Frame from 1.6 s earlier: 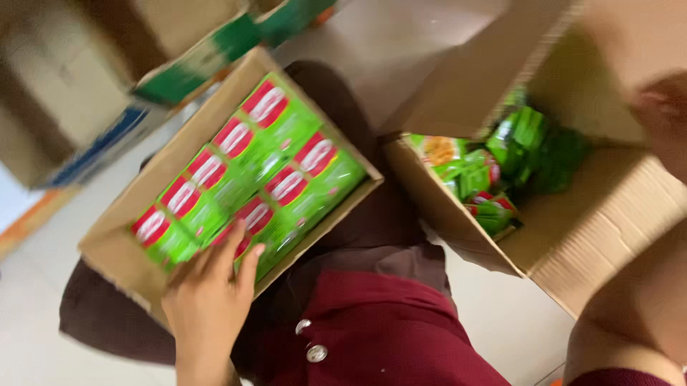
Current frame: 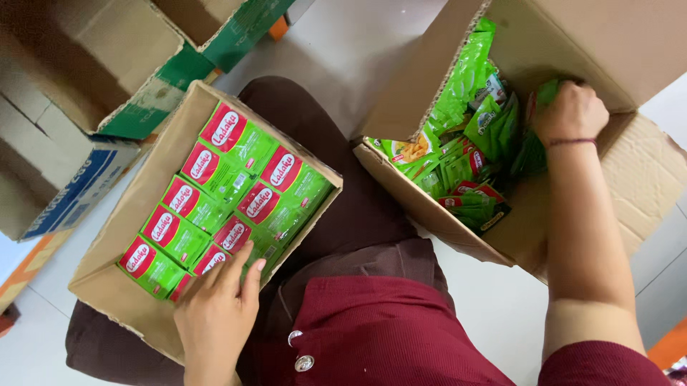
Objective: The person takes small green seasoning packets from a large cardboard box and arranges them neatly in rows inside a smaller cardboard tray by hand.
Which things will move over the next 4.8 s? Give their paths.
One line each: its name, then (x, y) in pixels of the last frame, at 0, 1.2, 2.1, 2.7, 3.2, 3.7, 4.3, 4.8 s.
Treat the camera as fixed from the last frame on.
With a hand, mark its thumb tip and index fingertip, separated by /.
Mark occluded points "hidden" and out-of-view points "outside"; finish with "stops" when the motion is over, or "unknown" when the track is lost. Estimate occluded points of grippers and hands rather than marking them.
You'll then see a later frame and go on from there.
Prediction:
small cardboard tray: (204, 220) (160, 273) (102, 300) (118, 293) (148, 265) (170, 230) (180, 216) (156, 250)
green Ladaku seasoning packet: (545, 96) hidden (134, 328) (183, 310) (165, 321) stops
green Ladaku seasoning packet: hidden (474, 142) (474, 142) (474, 142) (474, 142) (474, 142) (473, 136) (474, 200)
left hand: (262, 263)/(250, 244) (127, 356)/(120, 354) (86, 369)/(99, 373) (90, 362)/(93, 366) (103, 353)/(102, 358) (234, 300)/(224, 286) (240, 289)/(234, 281) (140, 304)/(141, 299)

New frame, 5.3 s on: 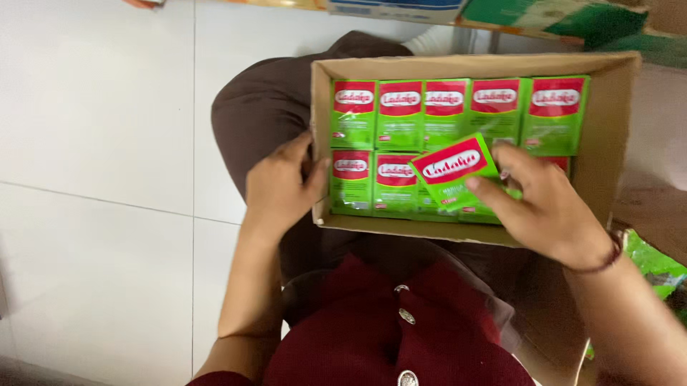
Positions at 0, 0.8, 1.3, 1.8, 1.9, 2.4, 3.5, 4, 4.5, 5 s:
small cardboard tray: (467, 150) (446, 146) (439, 148) (414, 146) (414, 140) (410, 138) (412, 134) (423, 129) (433, 157) (439, 156)
green Ladaku seasoning packet: (457, 174) (327, 104) (334, 113) stops
green Ladaku seasoning packet: hidden hidden hidden hidden hidden hidden hidden (683, 322) outside (517, 261)
left hand: (326, 162)/(312, 126) (284, 152)/(280, 123) (300, 150)/(292, 123) (374, 170)/(346, 150) (429, 198)/(414, 167) (487, 258)/(491, 247) (487, 253)/(490, 243) (482, 247)/(486, 235) (545, 281)/(551, 265) (493, 279)/(487, 270)
right hand: (471, 182)/(483, 177) (334, 109)/(353, 114) (466, 157)/(516, 174) outside outside (671, 324)/outside (659, 339)/(668, 346) (679, 334)/(679, 340) outside (536, 282)/(568, 280)

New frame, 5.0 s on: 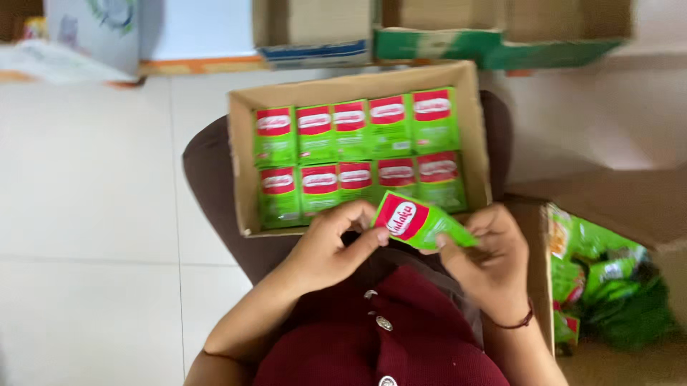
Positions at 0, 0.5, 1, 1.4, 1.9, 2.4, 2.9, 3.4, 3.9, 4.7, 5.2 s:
small cardboard tray: (360, 152) (360, 152) (360, 152) (360, 152) (388, 148) (393, 153) (371, 148) (371, 148) (352, 157) (350, 149) (348, 151)
green Ladaku seasoning packet: (421, 223) (305, 136) (314, 137) (308, 132) (315, 135) stops
green Ladaku seasoning packet: hidden hidden hidden hidden hidden hidden hidden outside (472, 208) (353, 126) (347, 129)
left hand: (384, 233)/(382, 227) (274, 126)/(284, 115) (310, 158)/(309, 154) (305, 169)/(298, 158) (411, 241)/(400, 233) (431, 232)/(419, 233) (435, 245)/(428, 237) (440, 248)/(432, 240) (399, 238)/(393, 230) (309, 226)/(304, 225) (306, 227)/(301, 227)
right hand: (441, 240)/(467, 232) (424, 213)/(431, 204) (448, 220)/(450, 215) (489, 247)/(491, 240) outside (587, 304)/(616, 316) (627, 325)/(623, 321) outside (497, 222)/(495, 206) (367, 140)/(365, 136) (355, 143)/(346, 119)

